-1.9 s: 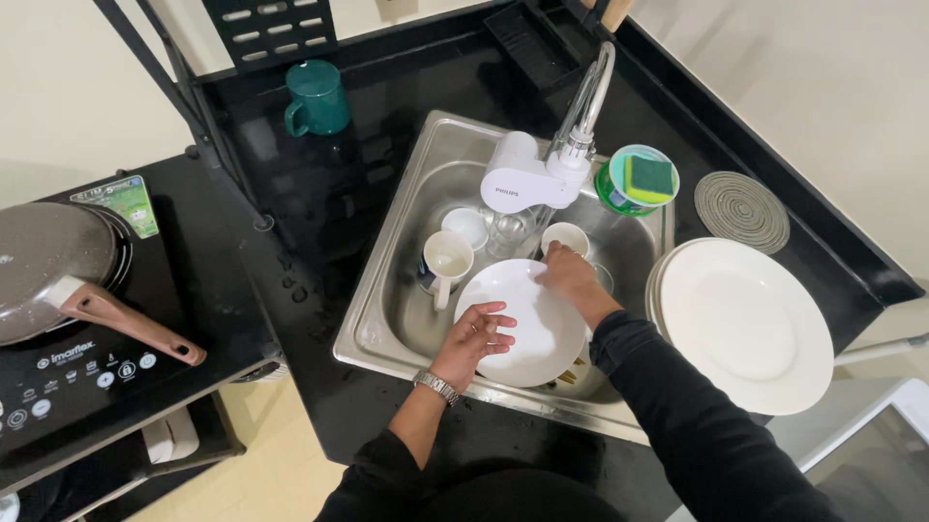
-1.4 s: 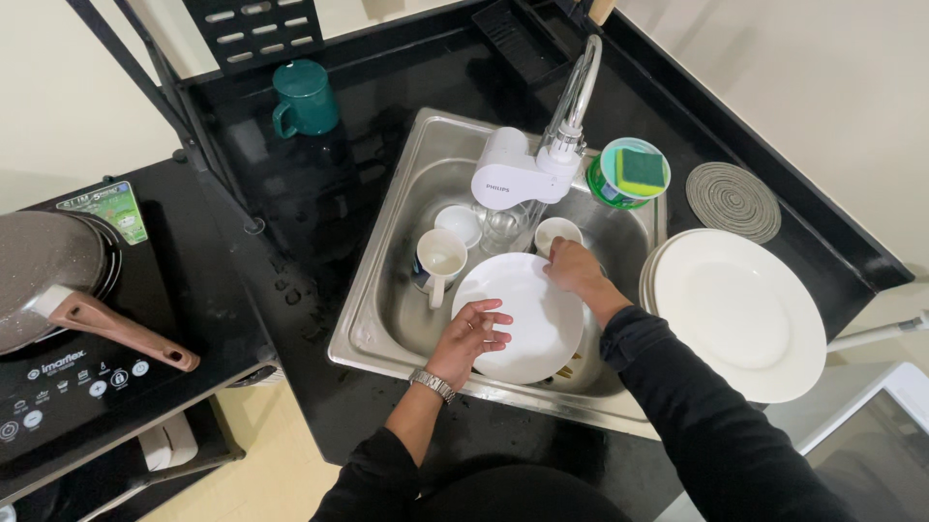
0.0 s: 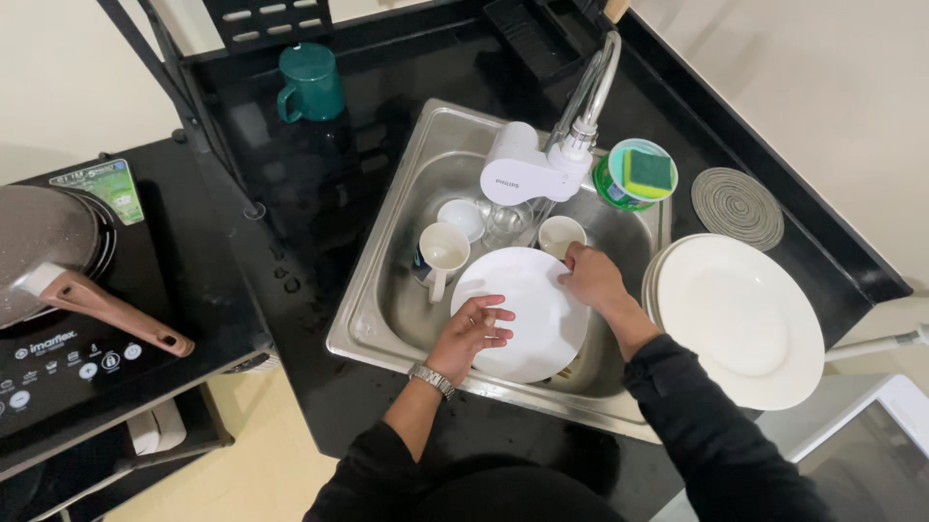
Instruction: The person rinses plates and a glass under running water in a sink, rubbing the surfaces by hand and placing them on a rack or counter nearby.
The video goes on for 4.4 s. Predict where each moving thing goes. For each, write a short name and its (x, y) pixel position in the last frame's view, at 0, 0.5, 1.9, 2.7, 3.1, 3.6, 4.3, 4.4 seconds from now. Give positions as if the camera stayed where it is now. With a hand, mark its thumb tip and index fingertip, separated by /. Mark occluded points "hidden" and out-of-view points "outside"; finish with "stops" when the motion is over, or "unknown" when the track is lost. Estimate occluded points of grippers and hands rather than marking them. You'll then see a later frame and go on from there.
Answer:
white plate with barcode sticker: (520, 315) (518, 312) (513, 275) (516, 273) (516, 276) (510, 273) (609, 291) (603, 298)
left hand: (492, 315)/(500, 298) (491, 314)/(498, 297) (478, 303)/(469, 290) (482, 297)/(475, 287) (473, 294)/(473, 287) (469, 292)/(474, 290) (488, 306)/(494, 295) (487, 299)/(503, 303)
right hand: (559, 278)/(570, 270) (557, 271)/(564, 265) (575, 281)/(581, 271) (476, 308)/(456, 270) (528, 281)/(536, 244) (529, 286)/(527, 246) (661, 286)/(659, 263) (666, 292)/(647, 269)

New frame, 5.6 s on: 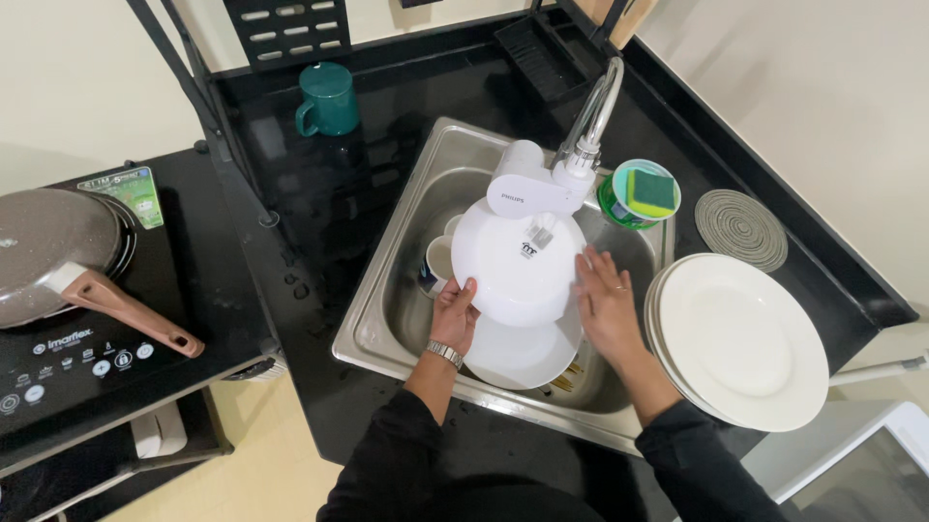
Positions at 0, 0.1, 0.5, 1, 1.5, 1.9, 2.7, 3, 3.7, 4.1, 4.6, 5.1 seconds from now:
white plate with barcode sticker: (520, 261) (519, 261) (534, 280) (570, 297) (730, 274) (741, 316) (737, 336) stops
white plate with black logo: (520, 331) (520, 331) (520, 331) (520, 331) (520, 331) (520, 331) (520, 331) (520, 331) (520, 331) (515, 328) (555, 292) (531, 278)
left hand: (474, 276)/(477, 270) (474, 277)/(476, 270) (486, 282)/(490, 274) (502, 292)/(507, 287) (507, 315)/(515, 311) (505, 315)/(515, 314) (495, 306)/(507, 302) (495, 306)/(507, 302) (493, 307)/(504, 300) (491, 306)/(503, 300) (494, 292)/(501, 286) (494, 295)/(492, 277)
right hand: (582, 289)/(576, 256) (565, 291)/(569, 257) (518, 275)/(506, 243) (632, 273)/(634, 262) (770, 304)/(788, 296) (754, 361)/(755, 366) (722, 402)/(712, 387) (717, 401)/(715, 382) (579, 342)/(585, 338) (569, 337)/(578, 336) (629, 288)/(634, 294) (600, 306)/(613, 307)

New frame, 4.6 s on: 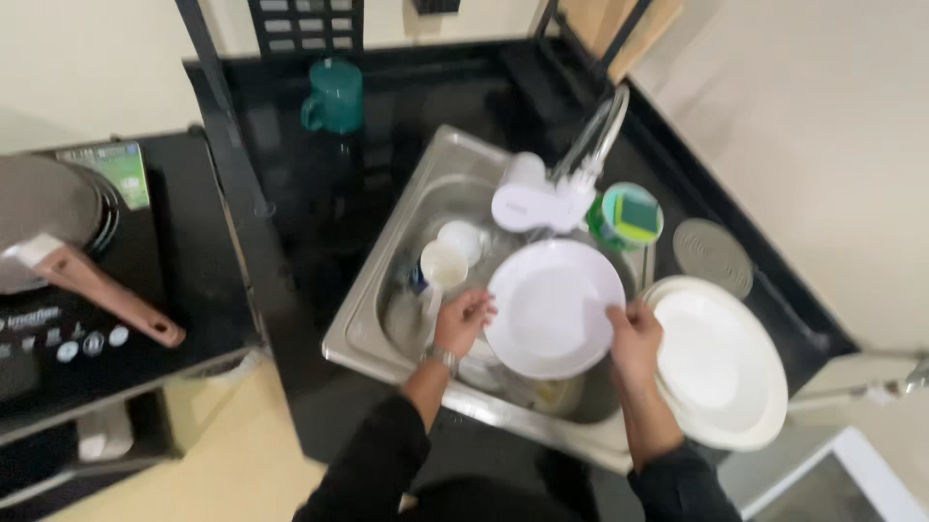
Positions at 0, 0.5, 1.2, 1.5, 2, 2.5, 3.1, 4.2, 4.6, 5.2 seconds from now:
white plate with black logo: (553, 309) (535, 297) (541, 289) (530, 280) (542, 291) (547, 294) (531, 289) (561, 330) (591, 323) (532, 301)
left hand: (484, 309)/(492, 303) (486, 311)/(483, 294) (488, 308)/(487, 296) (485, 301)/(484, 290) (483, 305)/(483, 294) (487, 306)/(487, 291) (473, 303)/(472, 292) (483, 318)/(493, 320) (487, 303)/(506, 314) (465, 297)/(467, 301)
right hand: (613, 314)/(617, 320) (585, 329)/(597, 331) (512, 293)/(518, 256) (523, 337)/(517, 302) (495, 323)/(488, 288) (542, 307)/(562, 277) (548, 343)/(562, 313) (602, 378)/(595, 373) (622, 378)/(629, 376) (587, 299)/(594, 293)

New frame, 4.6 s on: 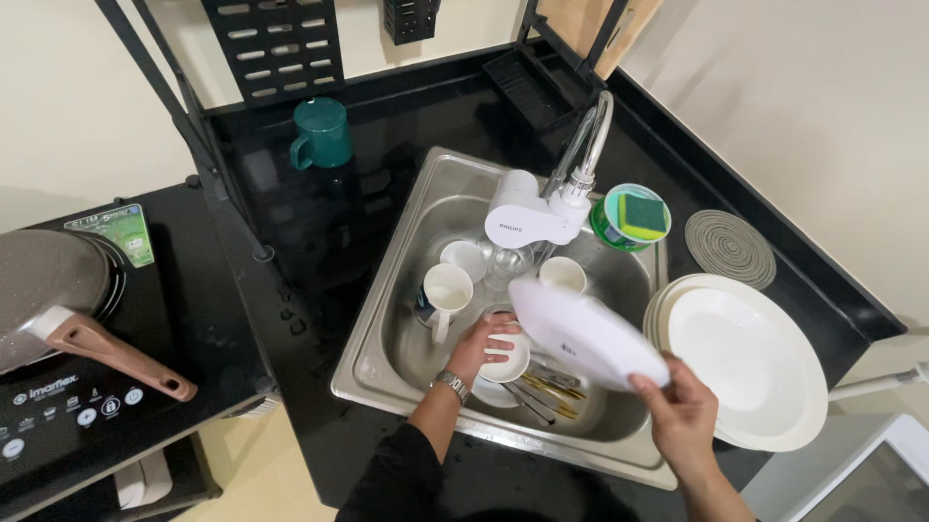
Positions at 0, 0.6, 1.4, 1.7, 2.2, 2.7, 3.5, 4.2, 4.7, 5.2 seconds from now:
white plate with black logo: (586, 334) (533, 306) (520, 297) (522, 299) (538, 312) (655, 313) (765, 349) (744, 352) stops
left hand: (491, 311)/(513, 319) (470, 305)/(473, 309) (457, 302)/(459, 304) (461, 302)/(463, 305) (469, 302)/(474, 302) (497, 324)/(500, 326) stops
right hand: (635, 378)/(642, 374) (594, 294)/(602, 286) (537, 301)/(535, 266) (510, 342)/(501, 305) (595, 291)/(598, 282) (714, 315)/(738, 305) (780, 387)/(770, 390) (729, 408)/(724, 397) (722, 417)/(716, 396) (564, 340)/(554, 328)

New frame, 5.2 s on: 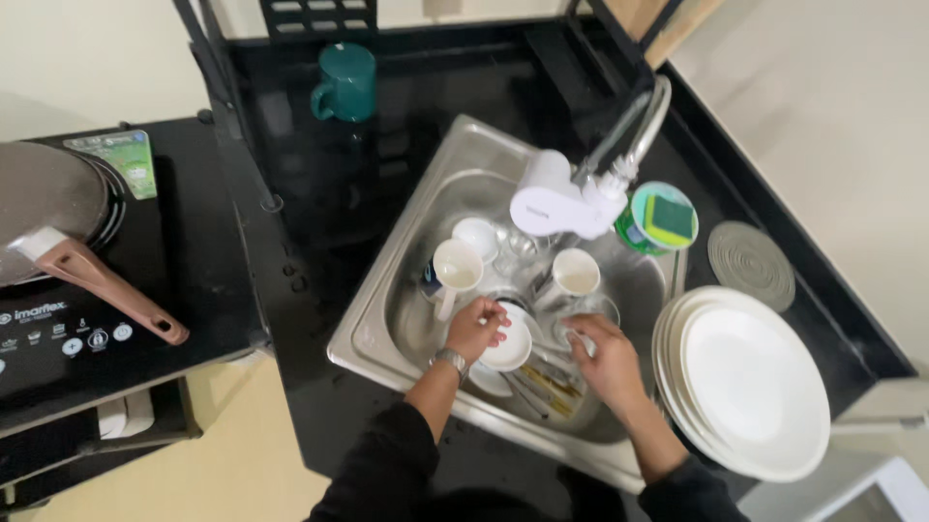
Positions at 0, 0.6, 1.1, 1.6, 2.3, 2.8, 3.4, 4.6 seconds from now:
clear glass mug: (520, 249) (511, 258) (531, 265) (555, 288) (536, 281) (536, 288) (531, 279) (541, 282)
left hand: (502, 316)/(502, 314) (506, 318)/(508, 315) (509, 314)/(511, 312) (507, 309)/(509, 307) (521, 288)/(528, 290) (525, 288)/(545, 293) (520, 292)/(516, 285) (537, 324)/(520, 271)
right hand: (570, 340)/(562, 326) (524, 265)/(522, 267) (551, 279)/(550, 276) (587, 308)/(587, 307) (565, 253)/(561, 255) (562, 254)/(562, 258) (545, 280)/(551, 277) (549, 286)/(550, 281)

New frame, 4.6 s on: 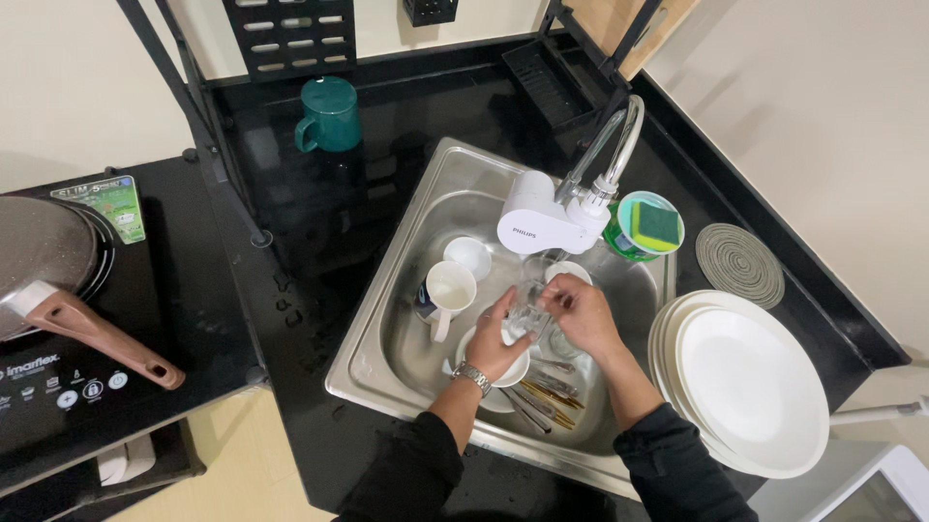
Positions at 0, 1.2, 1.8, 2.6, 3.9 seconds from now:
clear glass mug: (533, 297) (510, 386) (515, 389) (520, 383) (522, 384)
left hand: (533, 339)/(511, 287) (402, 229)/(378, 193) (391, 205)/(382, 170) (428, 191)/(441, 161) (383, 231)/(395, 191)
right hand: (541, 300)/(542, 296) (544, 367)/(536, 364) (551, 371)/(546, 381) (558, 368)/(554, 382) (561, 368)/(558, 388)

